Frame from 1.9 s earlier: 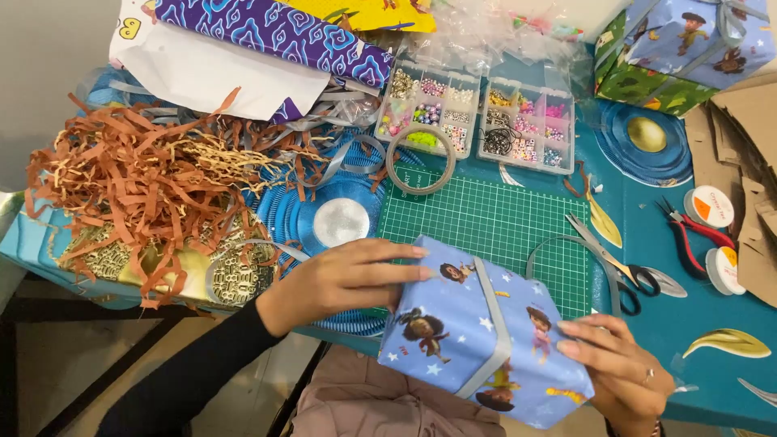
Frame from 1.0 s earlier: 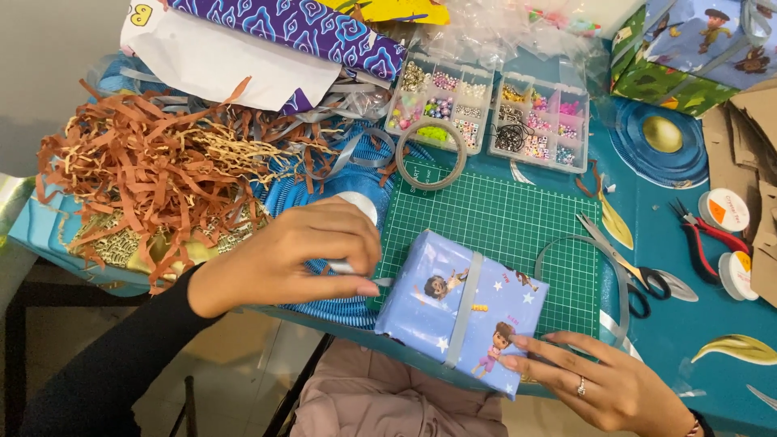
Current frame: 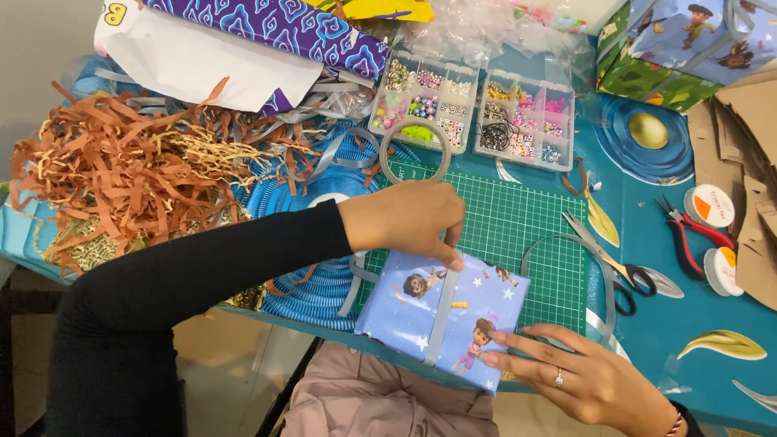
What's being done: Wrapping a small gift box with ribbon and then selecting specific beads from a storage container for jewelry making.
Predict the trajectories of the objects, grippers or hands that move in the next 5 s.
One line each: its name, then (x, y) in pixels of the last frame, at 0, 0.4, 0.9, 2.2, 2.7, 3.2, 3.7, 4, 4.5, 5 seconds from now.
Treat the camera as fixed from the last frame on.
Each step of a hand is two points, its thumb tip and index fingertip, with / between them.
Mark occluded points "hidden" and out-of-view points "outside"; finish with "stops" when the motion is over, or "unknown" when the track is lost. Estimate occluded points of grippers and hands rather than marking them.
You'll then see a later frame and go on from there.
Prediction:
small blue wrapped gift box: (443, 316) (445, 312) (447, 314) (442, 311) (441, 312) (448, 310) (448, 307) (457, 286) (458, 275) (458, 275)
silver-grey ribbon: (443, 311) (445, 307) (447, 310) (449, 307) (448, 309) (448, 315) (538, 317) (572, 285) (564, 284) (601, 257)
left hand: (460, 269)/(437, 252) (466, 265)/(451, 247) (476, 269)/(479, 255) (477, 235)/(446, 245) (456, 294)/(466, 249) (440, 376)/(472, 254) (442, 367)/(470, 249) (446, 348)/(470, 231) (481, 198)/(483, 176) (723, 126)/(755, 130)
right hand: (521, 377)/(497, 363) (516, 377)/(494, 361) (517, 374)/(493, 361) (510, 368)/(488, 346) (520, 361)/(494, 344) (513, 367)/(488, 345) (594, 317)/(570, 308) (644, 286)/(644, 277) (719, 246)/(713, 219) (726, 207)/(681, 145)

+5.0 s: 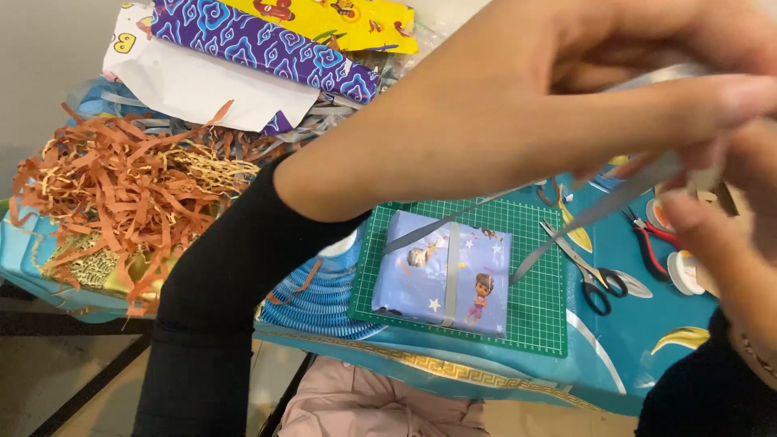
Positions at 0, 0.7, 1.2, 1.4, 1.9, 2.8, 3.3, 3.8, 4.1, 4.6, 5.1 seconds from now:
small blue wrapped gift box: (443, 273) (443, 273) (443, 273) (443, 273) (443, 273) (443, 273) (443, 273) (443, 273) (443, 273) (460, 276) (452, 286)
silver-grey ribbon: (565, 231) (591, 170) (594, 203) (573, 180) (600, 186) (456, 262) (458, 265) (457, 270) (466, 274) (469, 268) (474, 281)
left hand: (622, 120)/(652, 127) (566, 164)/(553, 169) (573, 237)/(562, 237) (584, 238)/(595, 130) (615, 147)/(619, 89) (377, 240)/(376, 216) (386, 236)/(379, 253) (383, 250)/(382, 261) (445, 262)/(447, 283) (461, 252)/(454, 267) (472, 277)/(462, 287)
right hand: (653, 191)/(623, 149) (627, 173)/(651, 149) (660, 182)/(624, 184) (659, 208)/(626, 216) (665, 192)/(584, 213) (557, 281)/(543, 263) (527, 286)/(529, 304) (519, 298)/(548, 320) (521, 297)/(515, 316) (524, 278)/(510, 287) (508, 277)/(500, 294)

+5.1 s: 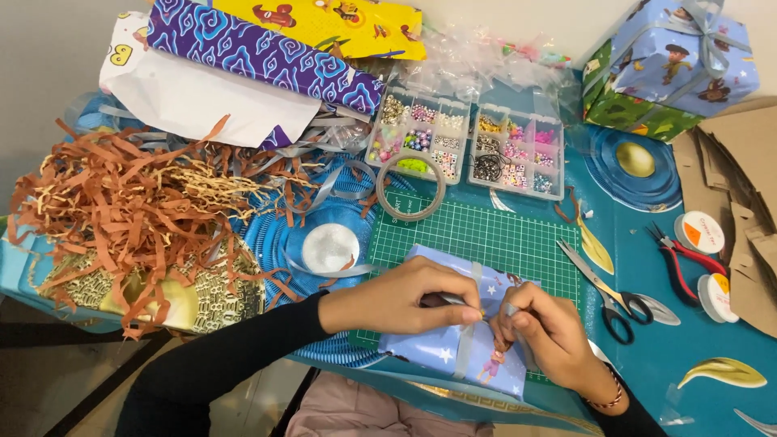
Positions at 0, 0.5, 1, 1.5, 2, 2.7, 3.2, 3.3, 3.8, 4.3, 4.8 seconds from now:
silver-grey ribbon: (481, 316) (470, 317) (490, 313) (487, 313) (490, 302) (477, 309) (478, 305) (477, 307) (476, 300) (469, 308) (466, 319)
left hand: (478, 317)/(467, 325) (457, 331)/(464, 325) (474, 310)/(492, 313) (471, 304)/(488, 307) (459, 317)/(489, 300) (475, 321)/(454, 287) (466, 312)/(454, 298) (461, 311)/(457, 298) (460, 293)/(459, 290) (474, 285)/(469, 266) (465, 256)/(471, 255)
right hand: (519, 316)/(509, 331) (503, 360)/(495, 344) (520, 334)/(500, 333) (516, 321)/(503, 313) (512, 316)/(499, 286) (491, 313)/(480, 302) (498, 319)/(490, 303) (500, 319)/(490, 311) (507, 320)/(494, 309) (481, 339)/(477, 329) (444, 398)/(467, 402)

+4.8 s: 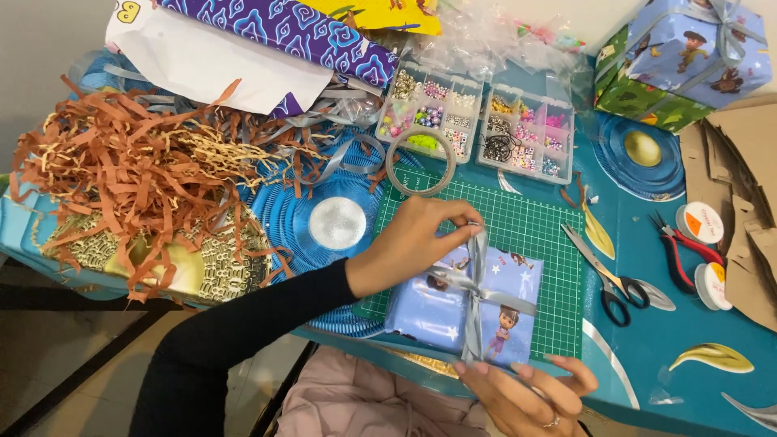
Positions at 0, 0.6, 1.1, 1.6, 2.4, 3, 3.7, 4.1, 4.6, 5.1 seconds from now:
small blue wrapped gift box: (466, 301) (466, 301) (466, 301) (466, 301) (466, 301) (478, 310) (480, 309) (478, 303) (569, 293) (673, 156)
left hand: (478, 229)/(483, 229) (477, 214)/(466, 224) (459, 208)/(459, 219) (491, 194)/(499, 177) (435, 270)/(433, 204) (442, 338)/(411, 258) (405, 269)/(421, 230) (416, 269)/(418, 229) (423, 290)/(423, 232) (440, 300)/(429, 238)
right hand: (448, 367)/(472, 370) (441, 390)/(444, 395) (474, 418)/(451, 422) (433, 435)/outside (491, 400)/(555, 376) (540, 352)/(553, 292) (575, 330)/(567, 279) (549, 323)/(546, 280) (630, 309)/(668, 239) (731, 157)/(743, 138)

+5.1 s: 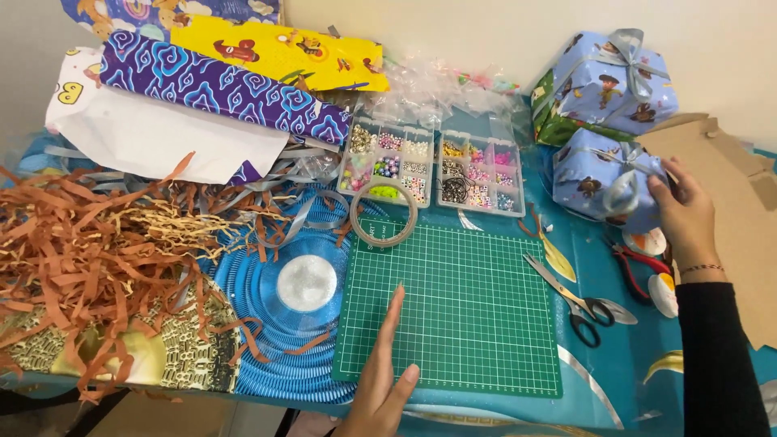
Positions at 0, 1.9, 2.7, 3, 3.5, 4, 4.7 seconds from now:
small blue wrapped gift box: (607, 182) (588, 137) stops
roll of clear tape: (384, 214) (596, 227) (606, 223) stops
small clear plastic bag: hidden hidden hidden (420, 133) (384, 166) (432, 149) (456, 141)
right hand: (653, 180)/(660, 163) (607, 235)/(614, 244) (387, 160)/(363, 137) (433, 126)/(427, 123) (386, 179)/(384, 167) (447, 140)/(432, 155) (492, 122)/(471, 108)

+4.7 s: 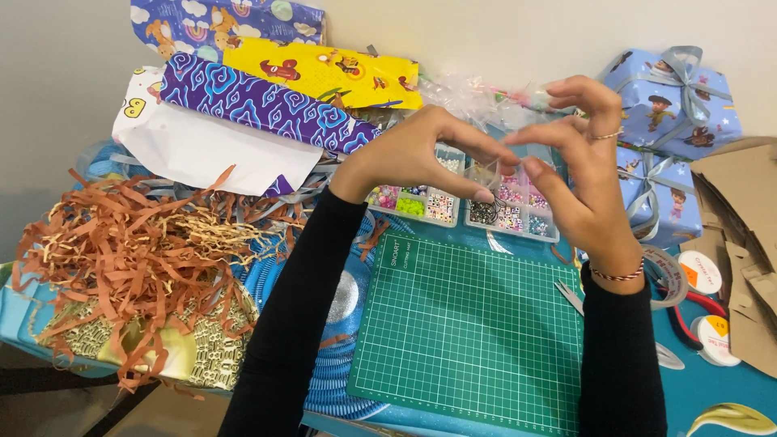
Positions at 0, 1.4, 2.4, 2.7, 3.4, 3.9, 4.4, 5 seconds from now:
small clear plastic bag: (488, 172) (530, 119) (517, 156) (525, 164) (512, 172) (505, 174) (498, 158) (508, 174)
left hand: (493, 202)/(512, 169) (508, 127)/(490, 142) (527, 180)/(537, 135) (523, 172)/(533, 144) (529, 188)/(531, 157) (522, 194)/(513, 172) (509, 171)/(509, 149) (526, 192)/(519, 163)
right hand: (527, 155)/(506, 140) (547, 127)/(528, 127) (538, 147)/(502, 161) (561, 138)/(506, 161) (541, 165)/(505, 184) (542, 163)/(503, 177) (557, 155)/(553, 172) (533, 214)/(537, 218)

